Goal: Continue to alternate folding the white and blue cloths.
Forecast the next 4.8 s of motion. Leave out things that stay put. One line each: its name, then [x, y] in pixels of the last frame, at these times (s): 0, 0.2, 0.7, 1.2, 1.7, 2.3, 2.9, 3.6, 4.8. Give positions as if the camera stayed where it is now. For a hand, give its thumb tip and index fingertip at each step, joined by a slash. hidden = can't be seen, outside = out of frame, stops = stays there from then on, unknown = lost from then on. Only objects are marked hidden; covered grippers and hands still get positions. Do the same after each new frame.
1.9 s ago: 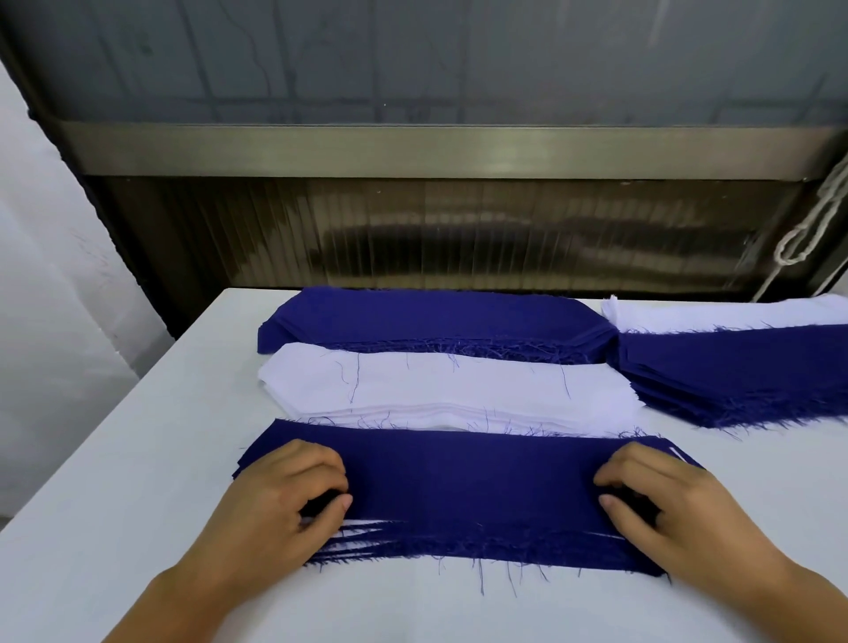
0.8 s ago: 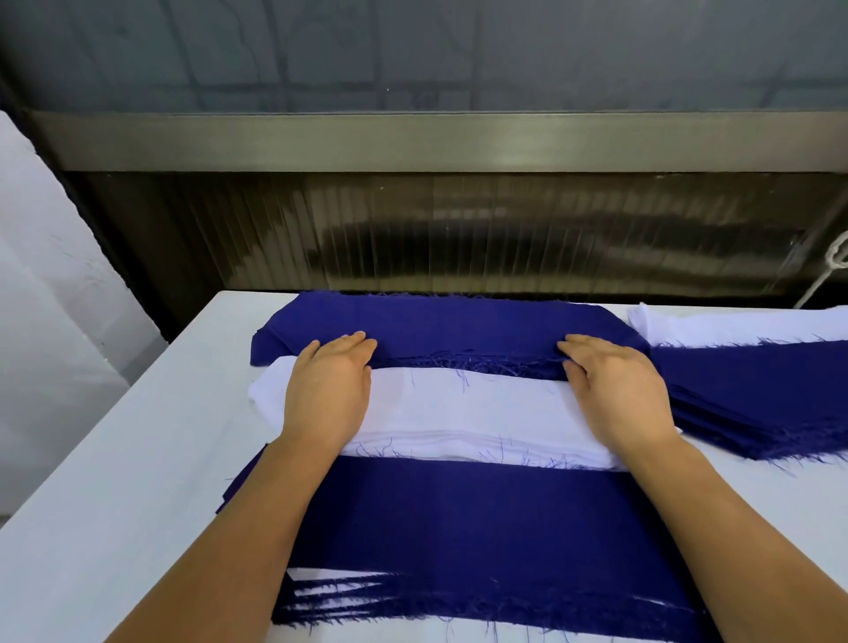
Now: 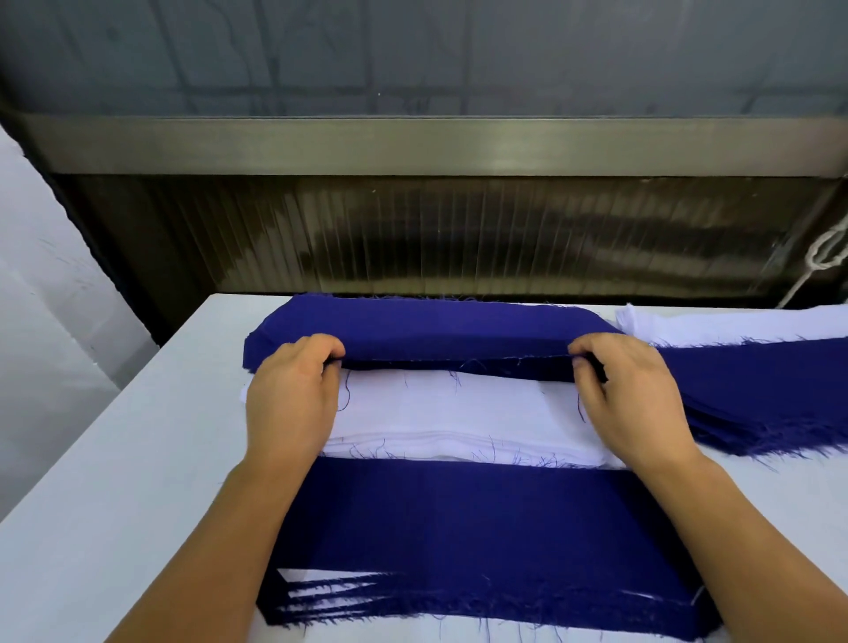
blue cloth piece: [444, 331] [459, 392] [481, 487] [484, 522] [480, 510] [478, 517] [477, 520] [483, 533] [481, 529]
left hand: [328, 365]/[338, 356] [331, 386]/[340, 377] [330, 420]/[340, 414] [333, 544]/[339, 527] [243, 507]/[287, 492] [219, 517]/[284, 488] [309, 506]/[312, 490] [347, 596]/[331, 592] [430, 520]/[423, 463]
right hand: [583, 361]/[573, 354] [613, 382]/[602, 378] [635, 439]/[626, 437] [672, 540]/[651, 541] [678, 548]/[652, 549] [649, 585]/[642, 563] [649, 586]/[639, 560] [646, 583]/[644, 586] [613, 494]/[604, 484]

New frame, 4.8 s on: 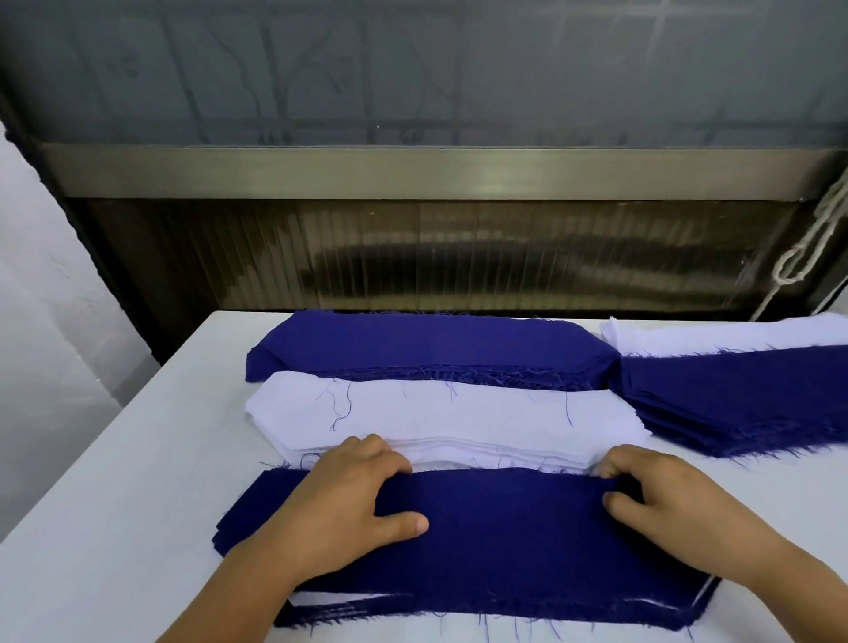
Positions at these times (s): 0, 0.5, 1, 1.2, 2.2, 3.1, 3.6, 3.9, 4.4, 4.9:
white cloth piece: [450, 412] [450, 412] [450, 412] [450, 412] [450, 413] [467, 534] [465, 544] stops
left hand: [429, 521]/[422, 468] [422, 531]/[416, 481] [405, 463]/[401, 440] [386, 431]/[384, 397] [351, 444]/[366, 436] [319, 552]/[336, 567] [365, 576]/[346, 581] [389, 544]/[376, 547] [378, 432]/[378, 403] [355, 442]/[368, 429]
right hand: [600, 494]/[591, 484] [579, 541]/[567, 508] [559, 470]/[557, 442] [543, 451]/[534, 407] [566, 444]/[557, 446] [655, 570]/[629, 567] [617, 582]/[627, 586] [593, 558]/[593, 560] [539, 449]/[530, 414] [555, 443]/[543, 439]

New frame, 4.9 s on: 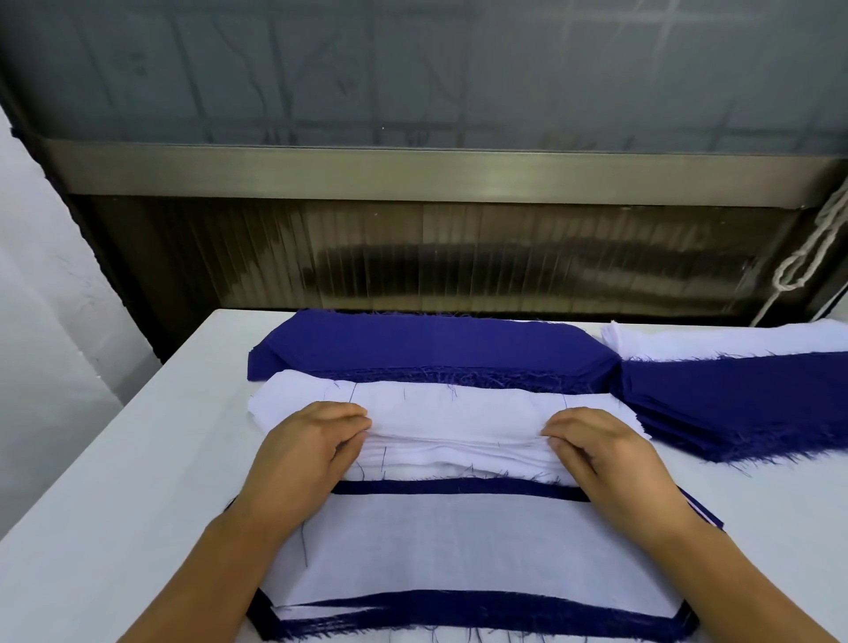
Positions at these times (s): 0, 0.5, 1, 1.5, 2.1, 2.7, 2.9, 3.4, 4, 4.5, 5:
white cloth piece: [453, 412] [455, 415] [465, 482] [470, 532] [470, 541] stops
blue cloth piece: [436, 342] [436, 342] [436, 342] [436, 342] [436, 342] [436, 342] [436, 342] [436, 342] [439, 343] [442, 350] [453, 426]
left hand: [357, 443]/[370, 430] [364, 448]/[372, 446] [333, 489]/[349, 479] [333, 550]/[336, 562] [334, 560]/[345, 569] [341, 570]/[342, 576] [306, 530]/[296, 539] [368, 370]/[370, 334] [357, 369]/[361, 340] [349, 385]/[358, 382] [322, 440]/[335, 438]
right hand: [555, 446]/[544, 442] [557, 447]/[550, 451] [614, 501]/[594, 504] [616, 545]/[590, 558] [627, 565]/[603, 575] [594, 579]/[587, 574] [627, 543]/[635, 551] [546, 373]/[540, 338] [549, 377]/[540, 373] [549, 389]/[543, 382] [587, 472]/[581, 464]

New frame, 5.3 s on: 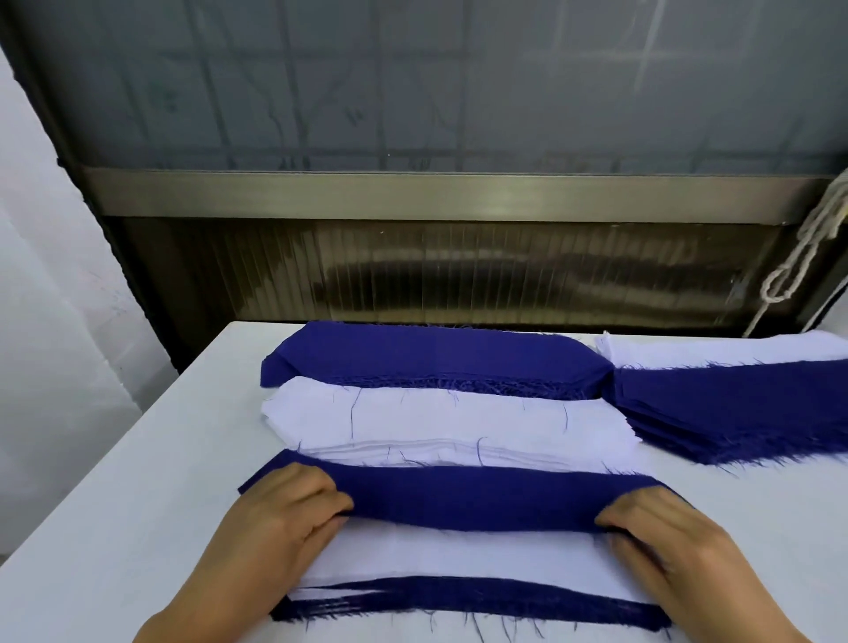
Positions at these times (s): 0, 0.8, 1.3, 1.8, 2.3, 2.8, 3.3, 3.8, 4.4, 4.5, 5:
blue cloth piece: [470, 499] [474, 523] [474, 529] [470, 539] [474, 555] [474, 555] [474, 555] [474, 555] [474, 555] [474, 555] hidden
blue cloth piece: [439, 353] [439, 353] [439, 353] [439, 353] [439, 353] [439, 353] [441, 351] [441, 352] [465, 493] [468, 502] [473, 535]
left hand: [346, 512]/[349, 505] [348, 554]/[349, 555] [348, 566]/[346, 565] [332, 537]/[330, 544] [368, 399]/[371, 372] [361, 367]/[368, 343] [352, 386]/[362, 387] [358, 382]/[366, 372] [332, 519]/[351, 511] [323, 516]/[345, 513] [328, 540]/[340, 545]
right hand: [613, 511]/[598, 524] [630, 553]/[620, 556] [623, 565]/[619, 570] [591, 556]/[583, 549] [550, 402]/[545, 387] [537, 381]/[528, 370] [542, 390]/[535, 387] [546, 397]/[538, 392] [611, 526]/[597, 529] [620, 517]/[599, 529] [630, 548]/[606, 559]

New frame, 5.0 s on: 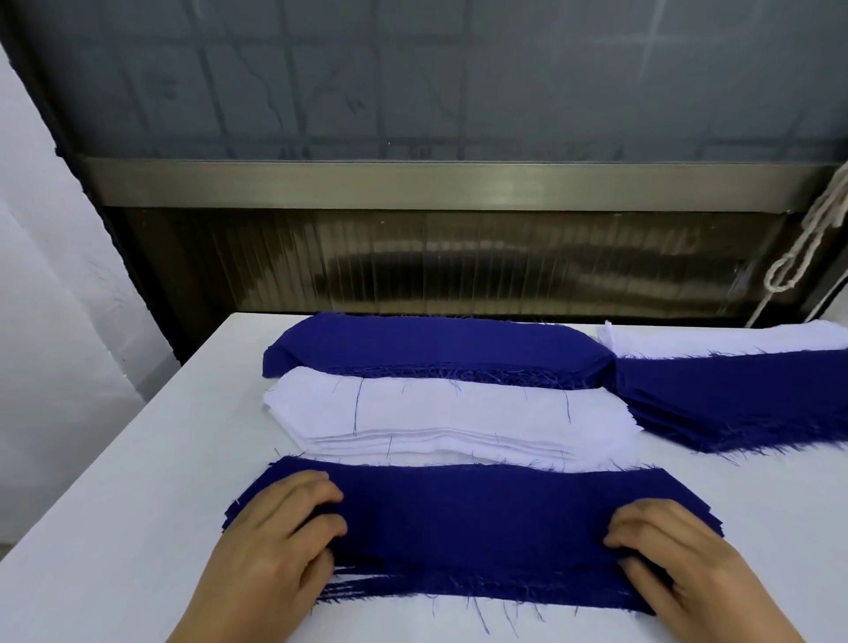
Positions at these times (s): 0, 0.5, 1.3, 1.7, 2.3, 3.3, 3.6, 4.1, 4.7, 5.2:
white cloth piece: [452, 407] [452, 407] [452, 407] [456, 407] [454, 408] [462, 422] [469, 506] [480, 520] stops
left hand: [330, 525]/[342, 531] [296, 542]/[317, 549] [386, 420]/[384, 395] [376, 426]/[388, 395] [363, 447]/[372, 437] [339, 418]/[349, 414] [322, 505]/[339, 491] [335, 523]/[347, 534] [343, 562]/[348, 550] [368, 483]/[362, 494]
right hand: [629, 533]/[605, 544] [625, 549]/[606, 554] [550, 449]/[543, 431] [544, 447]/[531, 416] [556, 447]/[545, 443] [603, 428]/[589, 427] [642, 518]/[608, 516] [699, 569]/[641, 516] [728, 535]/[660, 499] [645, 478]/[622, 473]

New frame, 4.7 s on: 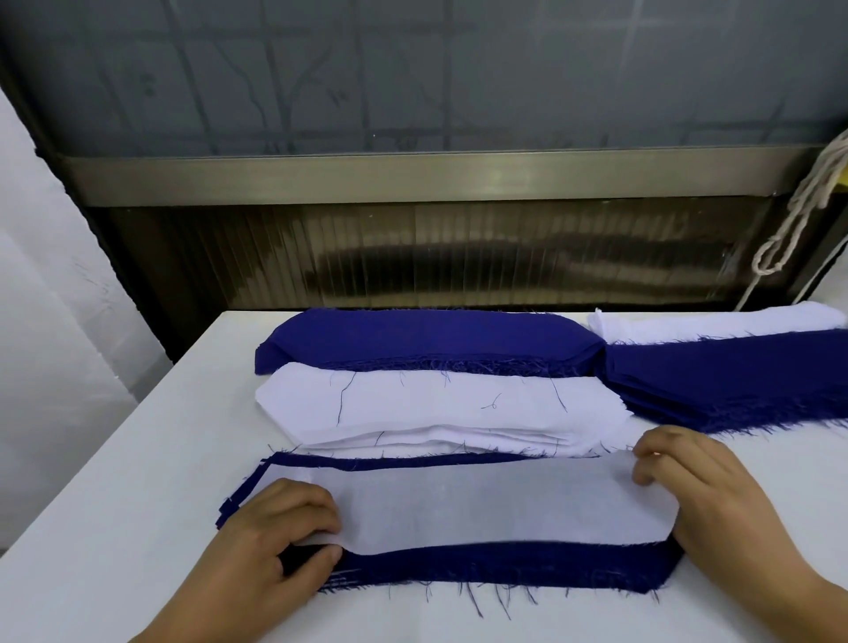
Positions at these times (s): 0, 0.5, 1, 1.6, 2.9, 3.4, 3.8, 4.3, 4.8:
white cloth piece: [444, 400] [444, 400] [444, 400] [449, 401] [465, 504] stops
left hand: [337, 553]/[342, 541] [359, 475]/[354, 486] [381, 440]/[382, 399] [355, 435]/[365, 431] [320, 529]/[331, 528] [327, 541]/[334, 545] [326, 520]/[327, 524] [377, 375]/[378, 367] [362, 364]/[368, 336]
right hand: [716, 515]/[649, 481] [634, 462]/[611, 457] [535, 434]/[522, 406] [558, 439]/[545, 435] [616, 506]/[596, 517] [620, 529]/[609, 530] [603, 522]/[605, 522] [554, 409]/[551, 410] [533, 357]/[525, 336]

